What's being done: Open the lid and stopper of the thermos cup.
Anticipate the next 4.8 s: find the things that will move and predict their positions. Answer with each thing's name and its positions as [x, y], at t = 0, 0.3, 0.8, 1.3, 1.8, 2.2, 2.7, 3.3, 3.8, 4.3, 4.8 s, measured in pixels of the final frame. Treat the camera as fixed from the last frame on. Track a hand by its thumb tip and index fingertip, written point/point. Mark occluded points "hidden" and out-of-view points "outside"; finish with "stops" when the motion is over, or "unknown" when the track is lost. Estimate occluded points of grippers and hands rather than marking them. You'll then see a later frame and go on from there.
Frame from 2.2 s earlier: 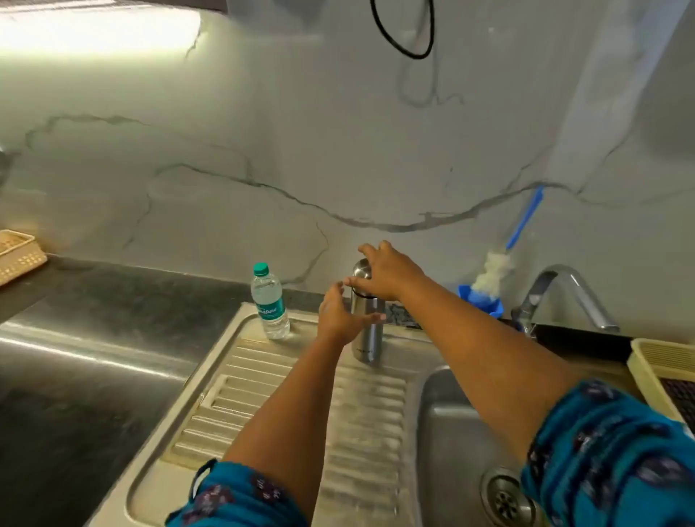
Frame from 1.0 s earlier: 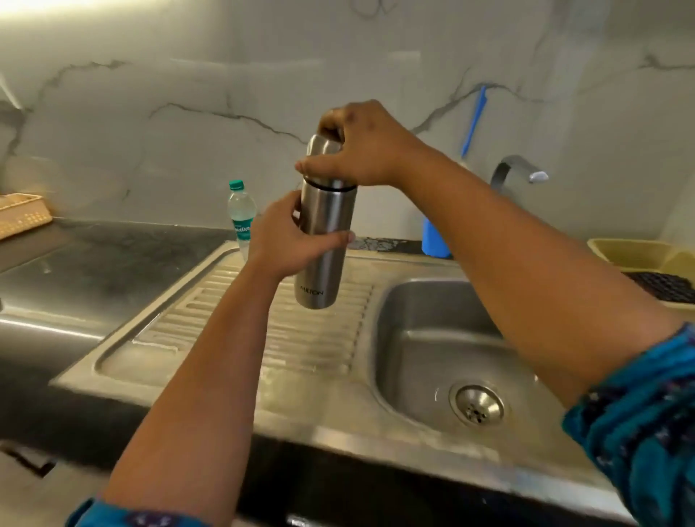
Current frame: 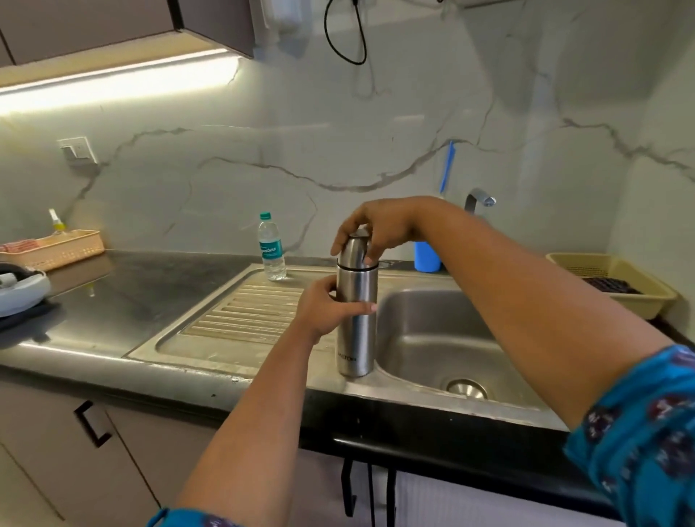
steel thermos body: [357, 321] [355, 322] [353, 322] [352, 322] [309, 299] [291, 294] stops
steel thermos lid: [357, 249] [352, 255] [349, 253] [349, 250] [365, 237] [351, 284] [349, 291] stops
black thermos stopper: hidden hidden hidden hidden [304, 234] [282, 234] stops
left hand: [378, 308]/[355, 286] [373, 308]/[351, 286] [371, 314]/[349, 294] [372, 313]/[348, 294] [327, 289]/[302, 275] [306, 280]/[282, 273] [310, 287]/[282, 273] [310, 291]/[284, 278] stops
right hand: [364, 261]/[332, 246] [319, 254]/[343, 230] [321, 258]/[348, 235] [332, 261]/[333, 230] [359, 245]/[366, 219] [342, 294]/[357, 272] [326, 234]/[334, 234] [265, 240]/[287, 222] [254, 233]/[292, 218] [268, 231]/[289, 217] [266, 239]/[281, 223]

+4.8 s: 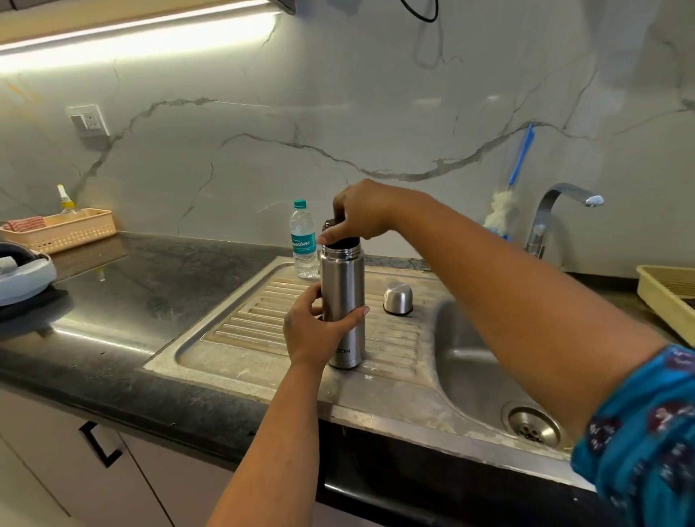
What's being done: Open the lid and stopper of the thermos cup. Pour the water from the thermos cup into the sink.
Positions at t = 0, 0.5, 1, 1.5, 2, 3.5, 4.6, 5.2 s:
steel thermos body: [343, 306] [344, 306] [343, 303] [317, 293] [300, 290] [567, 326] [595, 332] [578, 352]
black thermos stopper: [341, 236] [339, 229] [344, 211] [363, 214] [352, 293] [361, 296] stops
left hand: [367, 308]/[332, 285] [367, 307]/[333, 284] [366, 307]/[333, 283] [338, 297]/[305, 281] [324, 292]/[287, 275] [610, 337]/[549, 302] [594, 313]/[572, 325] [488, 312]/[482, 318]
right hand: [322, 238]/[336, 218] [336, 244]/[326, 214] [339, 230]/[321, 198] [359, 226]/[366, 206] [349, 301]/[350, 279] [578, 389]/[574, 318] [578, 350]/[594, 293] [572, 390]/[570, 328]

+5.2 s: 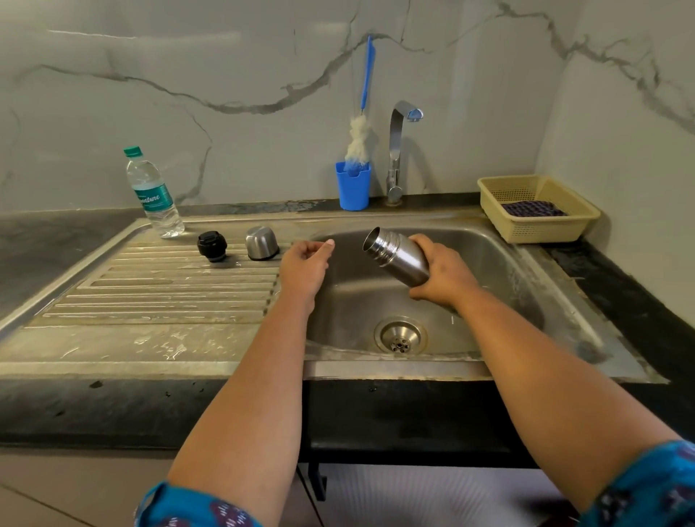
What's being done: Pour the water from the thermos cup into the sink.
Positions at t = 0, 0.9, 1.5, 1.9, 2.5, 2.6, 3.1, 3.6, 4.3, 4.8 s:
steel thermos body: [410, 264] [424, 276] [429, 278] stops
left hand: [330, 241]/[328, 248] [309, 241]/[309, 247] [321, 295]/[295, 280] [323, 293]/[299, 282] [324, 294]/[302, 286] stops
right hand: [407, 299]/[405, 243] [417, 298]/[402, 246] [419, 299]/[402, 248] [420, 297]/[402, 247] [421, 298]/[402, 247] [420, 298]/[401, 248] [422, 296]/[400, 247] [423, 295]/[399, 246] [427, 291]/[401, 243] [427, 290]/[400, 243]

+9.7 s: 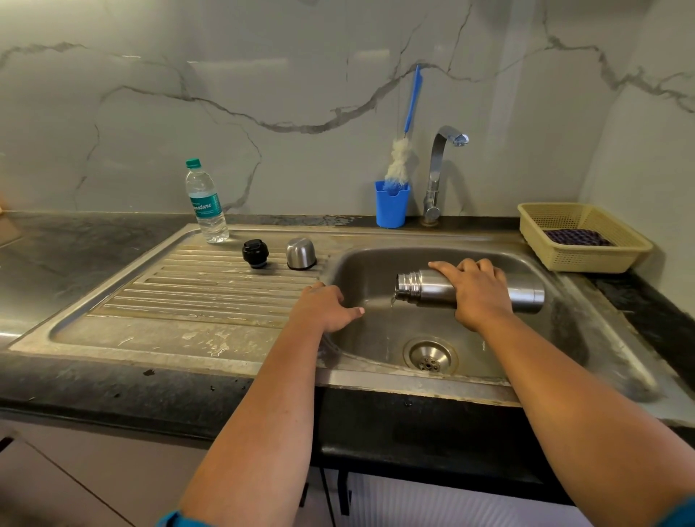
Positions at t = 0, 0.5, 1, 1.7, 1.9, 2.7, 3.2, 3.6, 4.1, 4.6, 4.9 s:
right hand: [457, 302]/[434, 255] [458, 303]/[434, 255] [457, 303]/[435, 257] [458, 303]/[434, 259] [457, 301]/[434, 258] [460, 304]/[435, 260] [461, 303]/[437, 259] [461, 302]/[437, 260] [463, 305]/[438, 255] [450, 302]/[439, 270] [453, 302]/[435, 271]

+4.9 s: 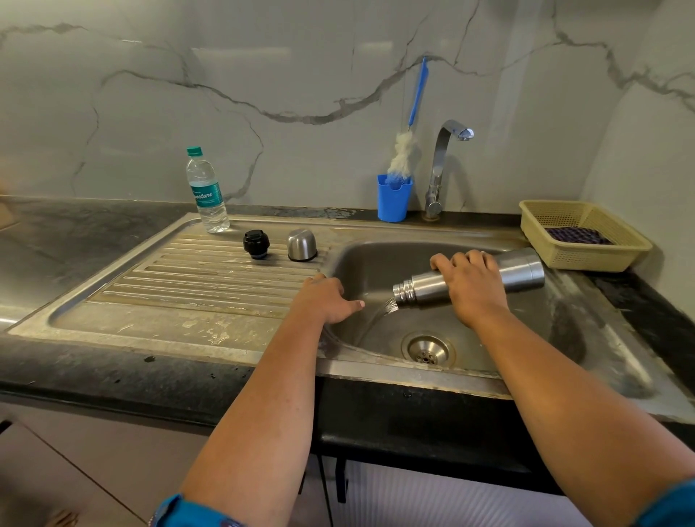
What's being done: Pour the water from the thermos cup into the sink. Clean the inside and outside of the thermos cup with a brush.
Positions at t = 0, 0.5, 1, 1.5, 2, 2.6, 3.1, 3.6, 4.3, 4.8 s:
steel thermos body: [469, 279] [453, 270] [453, 270] [454, 272] [442, 262] [343, 200] [334, 209] [335, 206] [344, 208] [340, 213]
blue and white bottle brush: [405, 143] [405, 143] [405, 143] [405, 143] [405, 143] [405, 143] [403, 140] [406, 146] [414, 96] [465, 275]
left hand: [362, 300]/[341, 292] [363, 301]/[340, 291] [360, 299]/[336, 293] [360, 300]/[339, 292] [417, 311]/[398, 269] [363, 208]/[363, 220] [351, 219]/[346, 228] [357, 223]/[352, 225] [362, 224]/[357, 229] [366, 217]/[357, 229]
right hand: [453, 296]/[436, 266] [439, 300]/[415, 261] [437, 299]/[413, 260] [437, 299]/[415, 260] [429, 296]/[406, 262] [437, 168]/[421, 149] [415, 130]/[406, 122] [413, 129]/[410, 128] [437, 65]/[434, 67] [473, 282]/[475, 294]

